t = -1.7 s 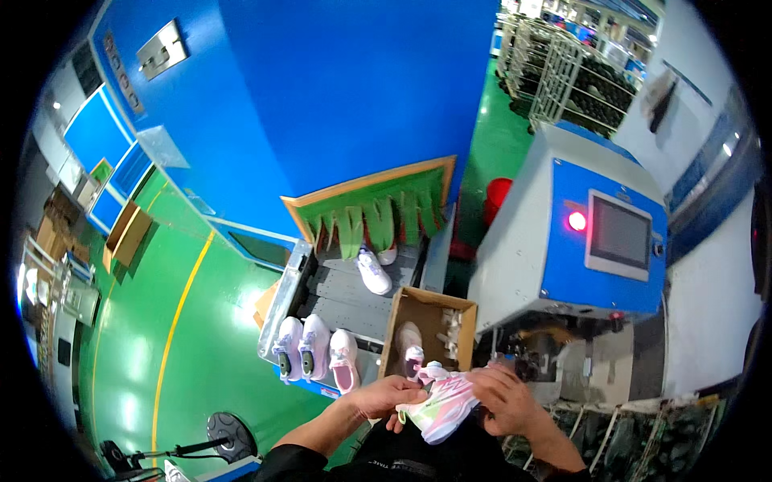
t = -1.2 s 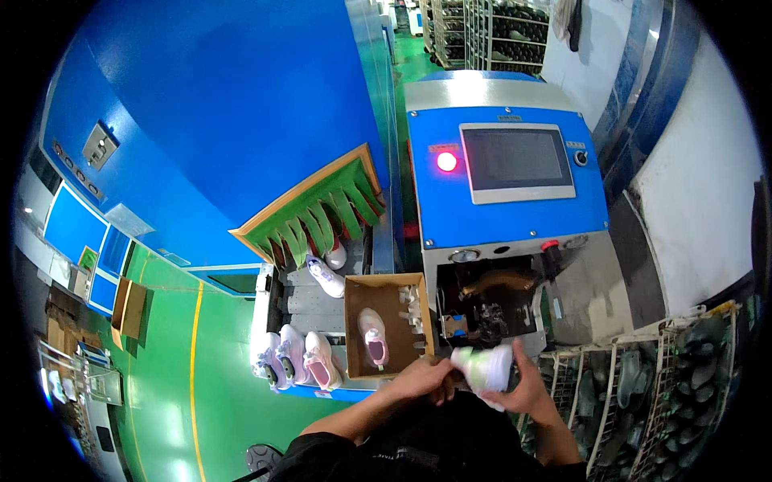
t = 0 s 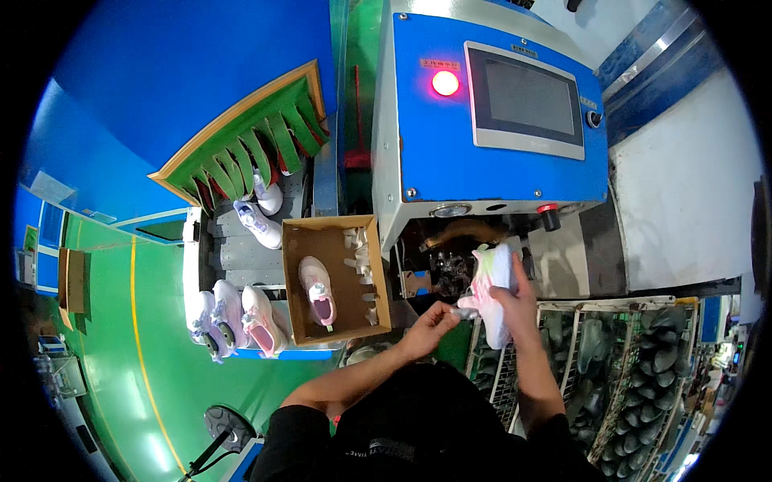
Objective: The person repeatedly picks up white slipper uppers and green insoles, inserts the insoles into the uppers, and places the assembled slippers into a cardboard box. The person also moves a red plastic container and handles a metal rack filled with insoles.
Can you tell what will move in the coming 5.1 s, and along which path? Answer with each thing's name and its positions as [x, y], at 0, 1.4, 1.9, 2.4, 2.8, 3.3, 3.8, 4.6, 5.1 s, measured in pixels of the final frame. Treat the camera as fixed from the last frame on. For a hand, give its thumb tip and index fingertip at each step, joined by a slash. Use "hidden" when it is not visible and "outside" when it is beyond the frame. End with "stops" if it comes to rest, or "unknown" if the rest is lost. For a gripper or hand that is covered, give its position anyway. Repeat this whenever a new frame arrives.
pink and white sneaker: [490, 293] [444, 371] [386, 347] [473, 390] [499, 408] [324, 337] [285, 310] outside hidden
pink and white sneaker: [262, 319] [262, 319] [262, 319] [262, 319] [262, 319] [262, 319] [262, 309] outside hidden
green shoe last: hidden [466, 295] [461, 311] outside outside hidden hidden hidden hidden
left hand: [456, 316]/[457, 317] [437, 339]/[443, 358] [396, 318]/[399, 319] [510, 394]/[509, 385] [529, 407]/[530, 397] [279, 352]/[283, 342] [293, 338]/[284, 335] outside [274, 417]/[271, 414]
right hand: [495, 290]/[513, 254] [446, 385]/[463, 351] [464, 335]/[478, 310] outside outside [599, 452]/[599, 443] [531, 313]/[531, 299] [423, 321]/[408, 298] [391, 334]/[384, 321]

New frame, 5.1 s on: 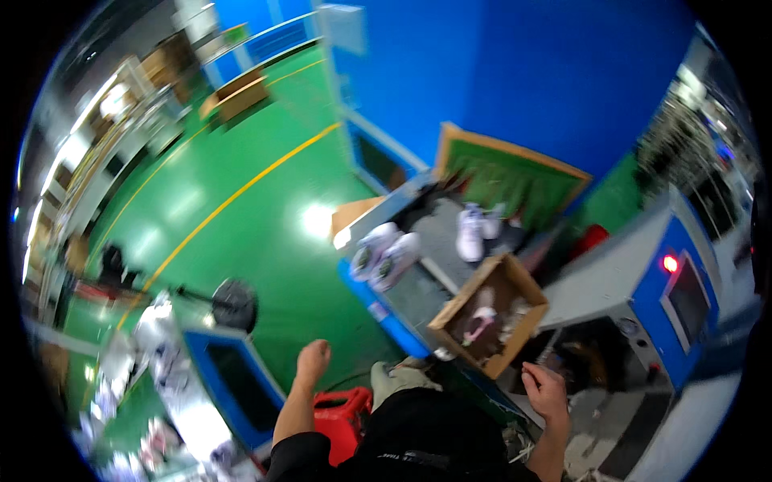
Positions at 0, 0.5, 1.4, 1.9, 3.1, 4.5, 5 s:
lavender and white sneaker: [469, 233] [475, 222] [442, 241] [450, 215] [479, 436] [212, 419] hidden
lavender and white sneaker: [492, 222] [492, 222] [461, 253] [462, 234] [486, 453] [205, 405] hidden
left hand: [328, 347]/[326, 343] [492, 237]/[494, 228] [462, 256]/[456, 251] [452, 238]/[451, 231] [491, 439]/[496, 423] [217, 435]/[207, 427] [263, 388]/[262, 387]
right hand: [528, 376]/[530, 365] [628, 340]/[647, 331] [617, 336]/[646, 338] [618, 332]/[640, 327] [503, 449]/[500, 422] [369, 398]/[370, 378] [399, 400]/[401, 380]

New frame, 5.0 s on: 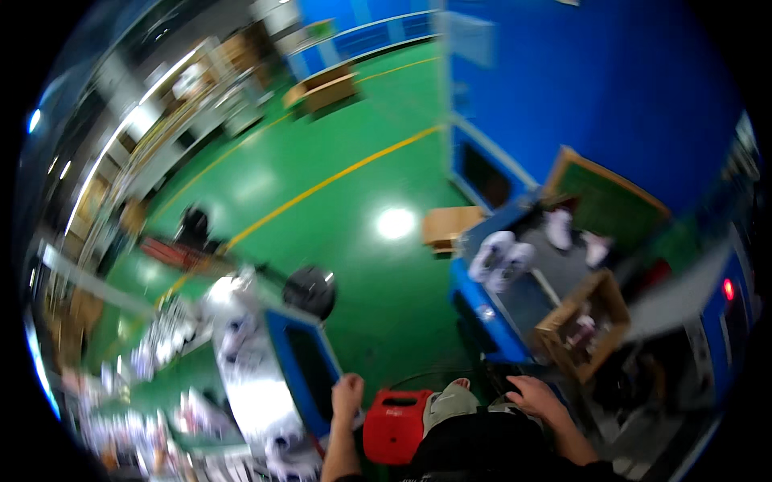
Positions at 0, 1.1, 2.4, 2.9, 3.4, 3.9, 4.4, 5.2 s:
lavender and white sneaker: [558, 229] [558, 229] [558, 229] [560, 235] [553, 227] [567, 278] [578, 383] [521, 408]
lavender and white sneaker: hidden hidden [570, 215] [564, 222] [555, 254] [573, 291] [577, 391] [541, 410]
left hand: [361, 380]/[358, 379] [553, 287]/[545, 288] [553, 211]/[560, 205] [535, 236]/[542, 224] [529, 258]/[527, 251] [543, 281]/[535, 283] [541, 384]/[539, 376] [506, 432]/[487, 424]
right hand: [510, 395]/[511, 377] [648, 381]/[648, 377] [684, 338]/[705, 338] [689, 333]/[706, 330] [689, 337]/[701, 331] [689, 326]/[698, 318] [686, 321]/[699, 310] [688, 321]/[702, 309]

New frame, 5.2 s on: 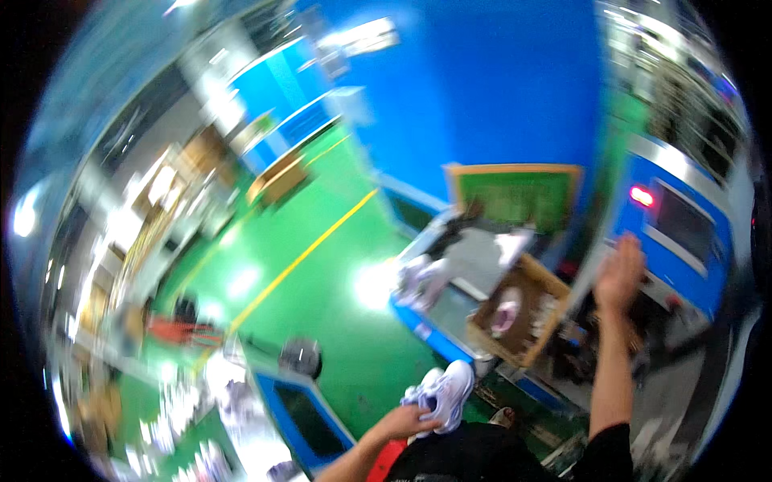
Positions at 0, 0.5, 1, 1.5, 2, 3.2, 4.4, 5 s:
lavender and white sneaker: [426, 395] [262, 450] [197, 437] hidden hidden hidden hidden hidden
lavender and white sneaker: [451, 395] [271, 441] [211, 433] hidden hidden hidden hidden hidden
pink and white sneaker: [513, 246] [513, 246] [513, 246] [513, 246] [513, 246] [506, 247] [596, 415] [597, 413]
left hand: [436, 425]/[425, 423] [289, 460]/[284, 460] [287, 427]/[289, 428] [414, 384]/[413, 381] [443, 352]/[444, 357] [501, 262]/[498, 250] [574, 393]/[566, 395] [580, 375]/[576, 381]

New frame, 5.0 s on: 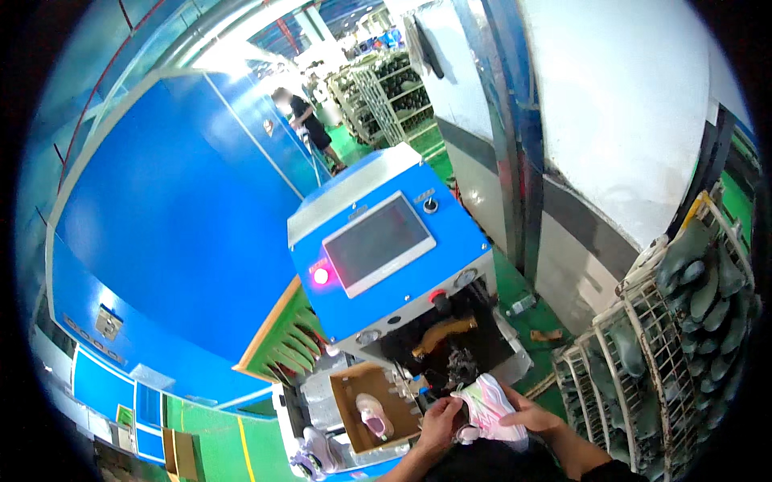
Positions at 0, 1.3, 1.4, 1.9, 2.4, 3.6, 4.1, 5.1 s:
pink and white sneaker: [492, 411] [448, 347] [450, 347] [450, 378] [439, 437] [536, 474] [535, 466] [337, 441]
green shoe last: hidden hidden hidden [452, 347] [466, 376] hidden hidden hidden
left hand: [456, 397]/[462, 400] [445, 405]/[446, 404] [420, 408]/[421, 407] [437, 404]/[448, 403] [447, 432]/[458, 431] [539, 465]/[539, 455] [521, 463]/[519, 455] [353, 447]/[353, 449]
right hand: [499, 421]/[492, 382] [462, 365]/[462, 331] [463, 365]/[462, 331] [472, 399]/[470, 370] [470, 394]/[483, 376] unknown

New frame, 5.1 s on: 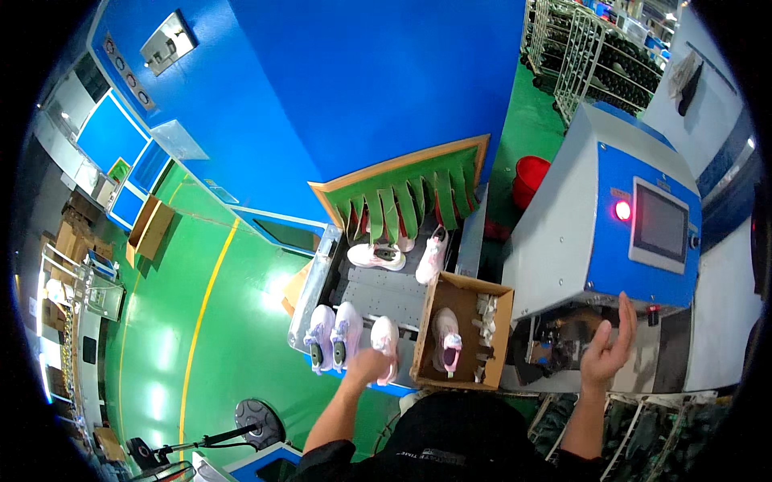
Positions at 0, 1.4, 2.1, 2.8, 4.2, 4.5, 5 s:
pink and white sneaker: [376, 255] [523, 387] [564, 362] [571, 364] [508, 422] [510, 429] [382, 335]
green shoe last: hidden hidden hidden hidden [646, 469] [658, 448] hidden
left hand: [390, 360]/[383, 359] [517, 367]/[517, 370] [553, 377]/[550, 384] [516, 372]/[513, 376] [544, 443]/[534, 439] [539, 453]/[534, 443] [384, 389]/[387, 380]
right hand: [609, 324]/[618, 302] [549, 400]/[552, 362] [570, 362]/[586, 332] [570, 365]/[599, 343] outside/[635, 481] [638, 472]/[658, 462] [613, 422]/[613, 416]

